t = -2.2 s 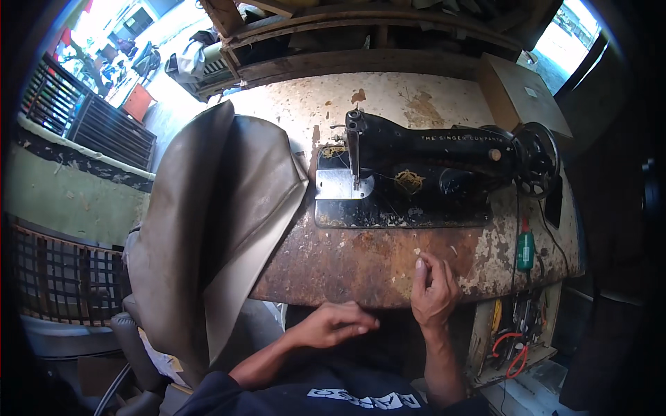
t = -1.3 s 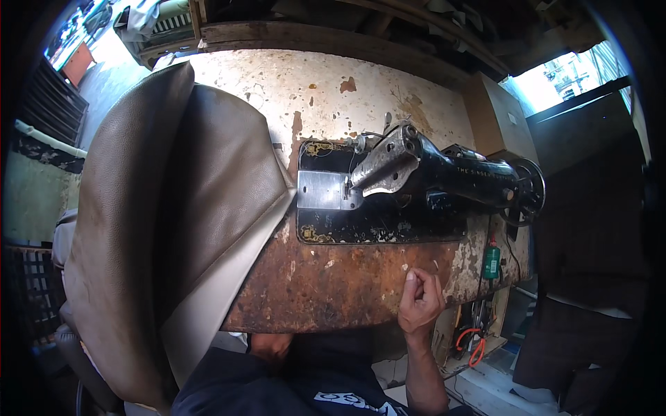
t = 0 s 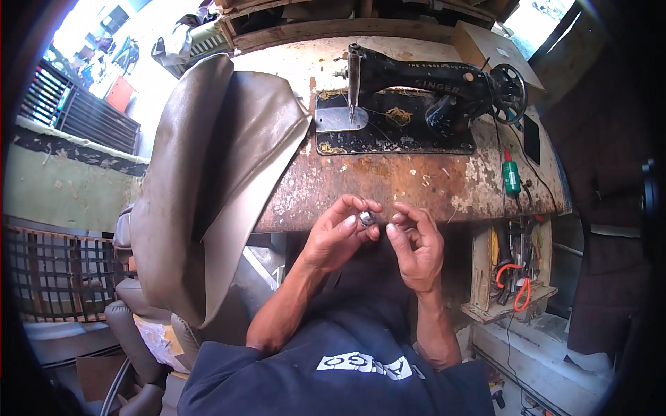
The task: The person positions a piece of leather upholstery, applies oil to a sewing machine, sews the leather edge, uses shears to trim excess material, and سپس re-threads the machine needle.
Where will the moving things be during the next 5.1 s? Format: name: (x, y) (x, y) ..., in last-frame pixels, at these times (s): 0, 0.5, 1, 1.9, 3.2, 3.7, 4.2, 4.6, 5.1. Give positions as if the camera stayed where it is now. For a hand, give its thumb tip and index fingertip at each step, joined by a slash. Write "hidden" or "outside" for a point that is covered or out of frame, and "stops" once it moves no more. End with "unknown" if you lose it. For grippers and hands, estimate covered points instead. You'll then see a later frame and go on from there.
small metal bobbin with thread: hidden hidden hidden (391, 185) (419, 170) (401, 171) (411, 175) (403, 177) (403, 177)
left hand: (354, 223)/(359, 205) (360, 216)/(360, 199) (355, 209)/(378, 194) (377, 198)/(373, 193) (345, 191)/(350, 188) (361, 225)/(360, 223) (325, 169)/(329, 175) (317, 163)/(323, 171) (323, 166)/(326, 170)
right hand: (391, 228)/(398, 206) (378, 227)/(385, 212) (387, 200)/(371, 188) (393, 194)/(397, 179) (418, 183)/(433, 171) (400, 178)/(410, 167) (409, 182)/(420, 163) (398, 181)/(404, 169) (398, 179)/(401, 166)

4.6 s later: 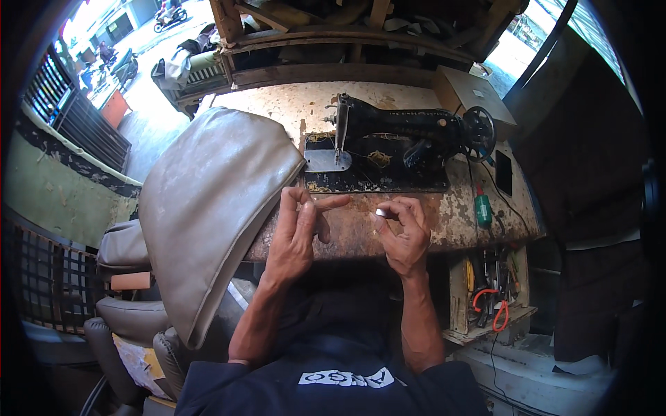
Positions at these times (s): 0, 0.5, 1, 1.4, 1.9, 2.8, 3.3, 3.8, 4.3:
metal bobbin case: hidden hidden hidden (347, 207) (322, 199) (265, 179) (212, 211) (219, 216) hidden
small metal bobbin with thread: (381, 213) (381, 213) (397, 200) (375, 208) (348, 217) (373, 204) (355, 200) (370, 200) (354, 201)
left hand: (307, 199)/(311, 206) (311, 202)/(314, 206) (359, 269)/(361, 271) (343, 193)/(350, 194) (335, 142)/(347, 135) (277, 142)/(294, 137) (214, 179)/(230, 170) (222, 186)/(236, 184) (285, 194)/(284, 184)
right hand: (377, 217)/(382, 206) (376, 214)/(379, 204) (387, 199)/(390, 193) (367, 206)/(371, 197) (326, 209)/(323, 207) (359, 203)/(362, 191) (340, 200)/(347, 198) (345, 195)/(373, 207) (331, 198)/(355, 196)

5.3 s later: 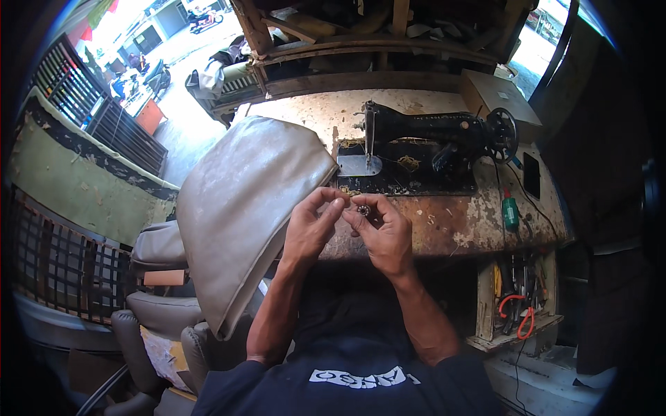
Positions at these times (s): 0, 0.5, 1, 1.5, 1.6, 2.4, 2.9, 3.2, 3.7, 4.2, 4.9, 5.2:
metal bobbin case: hidden hidden hidden hidden hidden hidden (331, 215) (338, 212) (359, 218) (347, 212) (353, 218) (310, 191)
small metal bobbin with thread: (363, 210) (355, 211) (349, 222) (287, 190) (286, 188) (363, 207) (374, 210) (345, 222) (367, 217) hidden hidden hidden
left hand: (342, 200)/(345, 200) (354, 220)/(345, 206) (349, 230)/(346, 222) (288, 197)/(285, 189) (284, 195)/(281, 186) (351, 221)/(346, 196) (325, 205)/(347, 190) (328, 204)/(350, 185) (360, 227)/(361, 193) (345, 224)/(350, 196) (357, 228)/(358, 207) (310, 198)/(315, 181)
right hand: (345, 214)/(354, 198) (351, 215)/(362, 182) (383, 201)/(384, 197) (512, 213)/(508, 216) (501, 229)/(501, 231) (365, 206)/(361, 202) (378, 208)/(374, 206) (350, 222)/(349, 218) (377, 209)/(372, 216) (366, 224)/(365, 229) (376, 249)/(374, 241) (465, 266)/(465, 256)

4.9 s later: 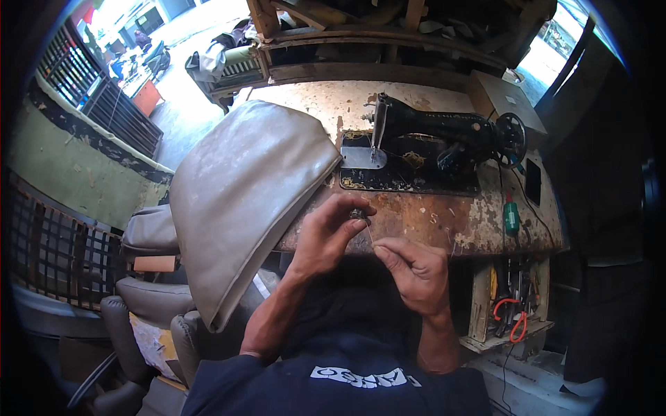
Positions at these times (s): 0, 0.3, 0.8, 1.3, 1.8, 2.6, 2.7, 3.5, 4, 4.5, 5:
metal bobbin case: (357, 214) (313, 184) (324, 143) (332, 139) (280, 159) (301, 263) (303, 265) hidden hidden hidden hidden
orange-handled shears: (512, 313) (512, 313) (512, 313) (520, 308) (445, 281) (523, 296) stops
left hand: (360, 225)/(362, 203) (312, 191)/(319, 174) (326, 156)/(331, 132) (338, 152)/(343, 126) (278, 168)/(281, 142) (298, 289)/(304, 270) (301, 290)/(308, 274) (382, 278)/(381, 274) (384, 275)/(382, 272) (385, 270)/(382, 267) (381, 264)/(378, 260)
right hand: (381, 248)/(379, 240) (465, 267)/(465, 257) (511, 306)/(529, 297) (512, 306)/(527, 298) (451, 281)/(424, 266) (370, 327)/(349, 311) (385, 263)/(379, 242) (400, 181)/(404, 183) (392, 197)/(394, 194) stops

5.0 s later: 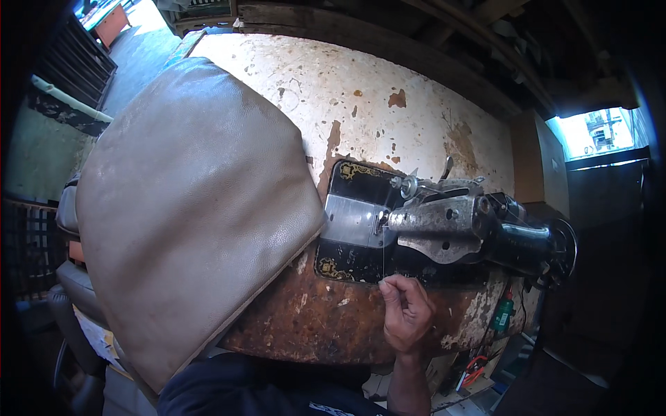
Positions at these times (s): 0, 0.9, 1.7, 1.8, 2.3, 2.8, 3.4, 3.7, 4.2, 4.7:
grey-brown leather upholstery cover: (193, 213) (193, 213) (193, 213) (193, 213) (193, 213) (193, 213) (193, 213) (174, 204) (215, 219) (252, 264)
sewing machine handwheel: (560, 252) (560, 252) (543, 230) (543, 225) (550, 241) (554, 260) stops
thin needle thread: (383, 255) (374, 302) (374, 294) (374, 294) (374, 289) (379, 252) hidden hidden hidden hidden
left hand: (342, 297)/(338, 288) (354, 286)/(384, 271) (358, 278)/(373, 264) (362, 281)/(374, 266) (367, 350)/(373, 339) (372, 320)/(387, 301) (253, 300)/(250, 250) (173, 271)/(175, 235) (205, 146)/(201, 108) (299, 329)/(302, 294)
right hand: (385, 285)/(389, 281) (373, 331)/(375, 324) (581, 226)/(580, 216) (567, 220)/(565, 214) (576, 241)/(577, 231) (379, 260)/(382, 254) (429, 258)/(422, 247) (267, 389)/(259, 359) (258, 368)/(247, 349) (332, 377)/(327, 359)

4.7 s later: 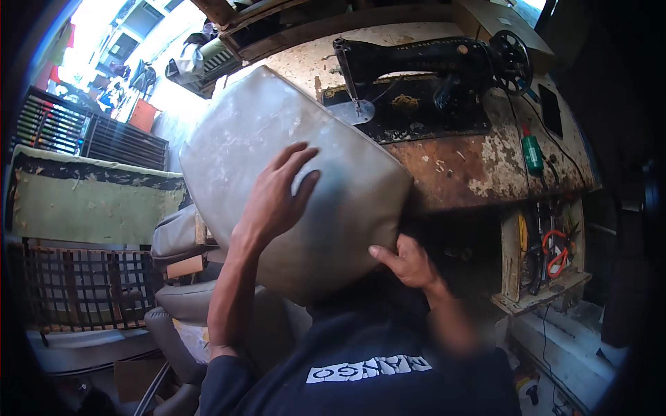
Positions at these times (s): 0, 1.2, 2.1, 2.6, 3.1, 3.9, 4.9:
grey-brown leather upholstery cover: (297, 182) (303, 186) (294, 188) (280, 188) (290, 199) (283, 194) (285, 185)
left hand: (313, 178)/(309, 155) (395, 168)/(394, 150) (297, 127)/(269, 121) (270, 118)/(249, 117) (352, 120)/(343, 124) (354, 154)/(353, 129) (357, 141)/(359, 117)
right hand: (372, 248)/(370, 242) (397, 206)/(399, 199) (368, 154)/(374, 149) (354, 147)/(352, 144) (363, 144)/(366, 145) (361, 152)/(367, 144) (370, 141)/(373, 135)

